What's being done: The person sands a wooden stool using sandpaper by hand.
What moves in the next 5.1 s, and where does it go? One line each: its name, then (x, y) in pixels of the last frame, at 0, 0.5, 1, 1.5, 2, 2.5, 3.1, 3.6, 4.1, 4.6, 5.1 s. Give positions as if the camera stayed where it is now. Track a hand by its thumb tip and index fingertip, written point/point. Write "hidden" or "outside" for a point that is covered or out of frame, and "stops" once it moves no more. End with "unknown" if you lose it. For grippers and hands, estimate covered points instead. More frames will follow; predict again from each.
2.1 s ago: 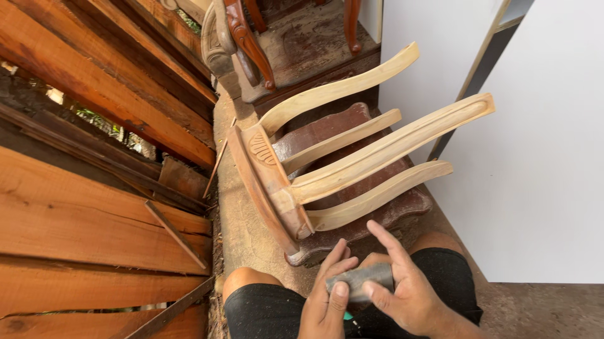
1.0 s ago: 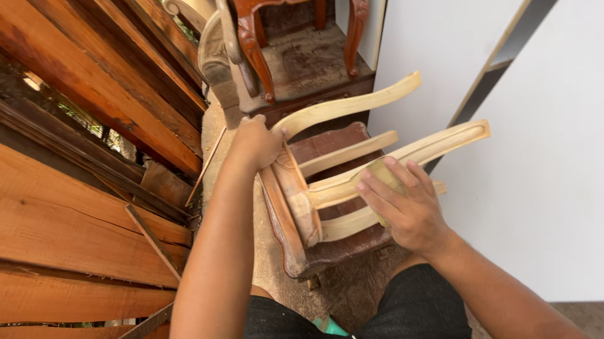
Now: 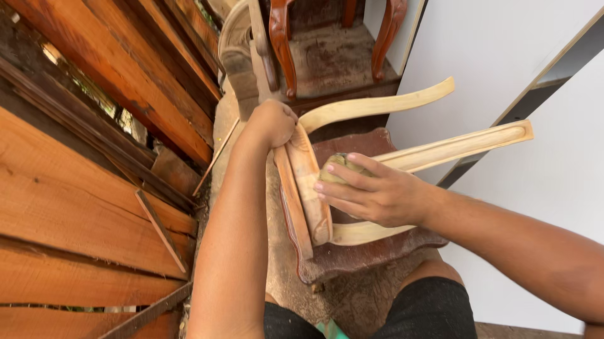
unfinished light wooden stool: (344, 168) (341, 169) (341, 170) (338, 166) (349, 164) (349, 167) (357, 163) (357, 164) (357, 163) (359, 165) (356, 175)
folded sandpaper: (343, 172) (372, 159) (375, 160) (360, 165) (346, 196) (342, 194) (334, 167) (317, 182) (315, 175) (298, 142) (324, 198)
left hand: (292, 117)/(298, 117) (288, 113)/(294, 113) (286, 113)/(290, 116) (292, 107)/(292, 110) (290, 110)/(296, 110) (282, 108)/(287, 95) (277, 110)/(281, 92) (277, 111)/(279, 96) (278, 108)/(280, 95) (276, 105)/(280, 90) (283, 107)/(280, 84)
right hand: (355, 194)/(333, 188) (359, 183)/(340, 181) (356, 188)/(340, 175) (356, 187)/(341, 171) (336, 214)/(317, 181) (347, 210)/(325, 182) (332, 174)/(330, 141) (319, 198)/(296, 161) (326, 193)/(310, 178) (266, 218)/(298, 148) (286, 263)/(314, 188)

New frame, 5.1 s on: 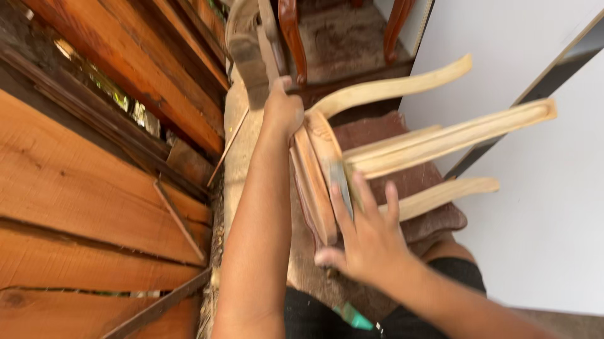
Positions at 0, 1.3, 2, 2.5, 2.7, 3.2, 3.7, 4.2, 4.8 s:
unfinished light wooden stool: (370, 162) (372, 159) (369, 156) (369, 151) (380, 152) (375, 152) (377, 163) (376, 155) (370, 154)
folded sandpaper: (343, 186) (338, 183) (331, 179) (333, 179) (314, 115) (325, 144) (347, 188) (353, 228) (396, 190)
left hand: (293, 97)/(288, 73) (288, 99)/(273, 70) (284, 95)/(272, 69) (281, 100)/(271, 79) (285, 91)/(275, 64) (283, 107)/(277, 78) (290, 103)/(278, 72) (289, 98)/(276, 68) (283, 106)/(278, 86)
right hand: (309, 253)/(333, 177) (308, 259)/(331, 177) (305, 246)/(322, 177) (307, 249)/(328, 180) (291, 183)/(316, 121) (299, 230)/(323, 156) (309, 256)/(331, 171) (332, 285)/(347, 225) (402, 218)/(398, 181)

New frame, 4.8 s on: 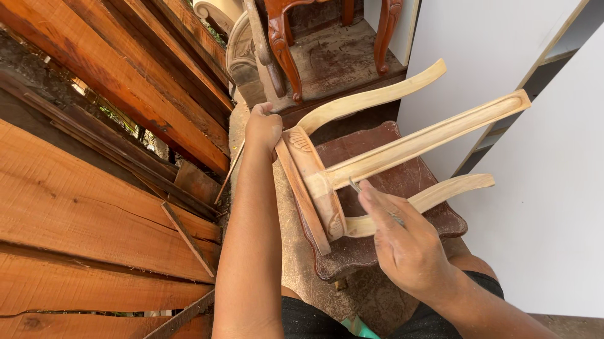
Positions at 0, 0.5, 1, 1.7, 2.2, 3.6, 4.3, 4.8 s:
unfinished light wooden stool: (359, 167) (359, 167) (366, 168) (404, 177) (404, 177) (348, 161) stops
folded sandpaper: (370, 199) (336, 198) (409, 256) (407, 271) (389, 268) (341, 175) (378, 230) (365, 235)
left hand: (274, 125)/(270, 107) (274, 123)/(270, 107) (280, 111)/(274, 93) (363, 237)/(357, 218) (373, 266)/(380, 266) (274, 130)/(273, 105) (278, 126)/(276, 113) (278, 127)/(277, 115)
right hand: (379, 225)/(369, 190) (330, 230)/(319, 205) (419, 257)/(423, 210) (416, 275)/(417, 220) (430, 276)/(442, 220) (323, 192)/(314, 162) (383, 219)/(374, 198) (366, 216)/(359, 188)

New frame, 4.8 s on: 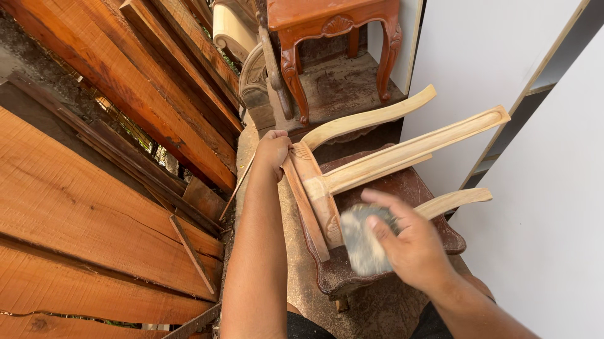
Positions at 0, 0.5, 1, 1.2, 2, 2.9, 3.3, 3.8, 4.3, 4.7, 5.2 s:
folded sandpaper: (368, 239) (325, 209) (337, 209) (320, 196) (313, 177) (329, 228) (326, 226) (325, 222) (324, 224) (323, 196) (329, 208)
left hand: (289, 141)/(289, 131) (289, 143)/(289, 135) (290, 141)/(288, 130) (291, 140)/(288, 128) (289, 138)/(286, 126) (287, 138)/(280, 124) (287, 140)/(282, 127) (285, 136)/(275, 120) (283, 141)/(272, 123) (285, 140)/(272, 120) (286, 138)/(260, 120)
right hand: (370, 221)/(363, 195) (323, 224)/(317, 195) (339, 214)/(333, 193) (332, 215)/(320, 189) (322, 199)/(307, 174) (324, 236)/(312, 215) (313, 226)/(310, 199) (317, 230)/(313, 204) (294, 264)/(313, 213) (287, 255)/(306, 191) (279, 255)/(301, 183)

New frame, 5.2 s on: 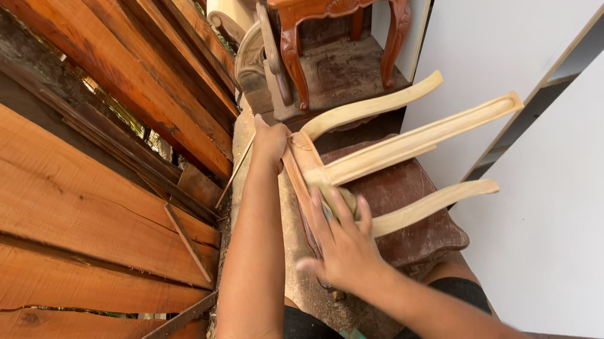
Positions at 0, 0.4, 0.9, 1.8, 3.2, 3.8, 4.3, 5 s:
unfinished light wooden stool: (359, 162) (362, 159) (356, 161) (357, 160) (368, 172) (368, 168) (366, 163) (373, 175)
folded sandpaper: (335, 202) (338, 202) (344, 216) (341, 239) (309, 161) (302, 156) (300, 158) (411, 253)
left hand: (286, 125)/(259, 104) (286, 126)/(253, 105) (284, 125)/(270, 107) (284, 125)/(286, 118) (301, 128)/(303, 128) (298, 123)/(305, 129) (290, 121)/(299, 129) (298, 125)/(302, 120)
right hand: (281, 252)/(305, 175) (289, 252)/(309, 180) (301, 269)/(322, 207) (307, 277)/(328, 226) (291, 212)/(303, 163) (289, 212)/(302, 161) (287, 215)/(299, 168) (407, 268)/(407, 239)

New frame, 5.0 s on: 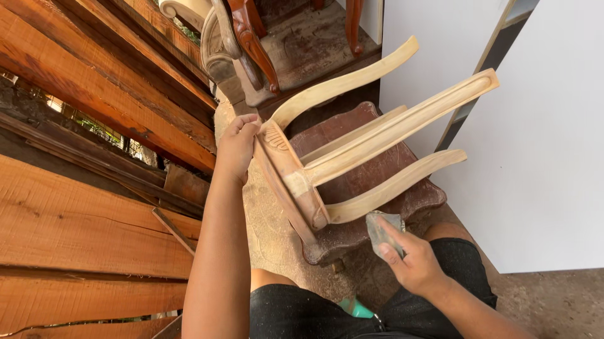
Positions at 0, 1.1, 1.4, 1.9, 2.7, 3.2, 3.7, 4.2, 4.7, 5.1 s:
unfinished light wooden stool: (340, 160) (351, 152) (334, 152) (326, 160) (324, 151) (320, 148) (320, 150) (317, 147) (320, 150) (315, 146)
folded sandpaper: (385, 233) (433, 239) (424, 223) (369, 200) (348, 204) (323, 209) (336, 207) (319, 211) (324, 208) (312, 207)
left hand: (255, 122)/(260, 116) (290, 182)/(270, 148) (256, 167)/(248, 133) (248, 153)/(247, 137) (262, 112)/(258, 135) (260, 111)/(258, 132) (256, 111)/(257, 123) stops
right hand: (381, 248)/(381, 219) (433, 250)/(427, 221) (426, 238)/(444, 202) (375, 216)/(375, 179) (343, 217)/(324, 214) (355, 224)/(324, 217) (342, 214)/(313, 216) (341, 218)/(314, 220) (337, 218)/(308, 212) (342, 215)/(312, 210)

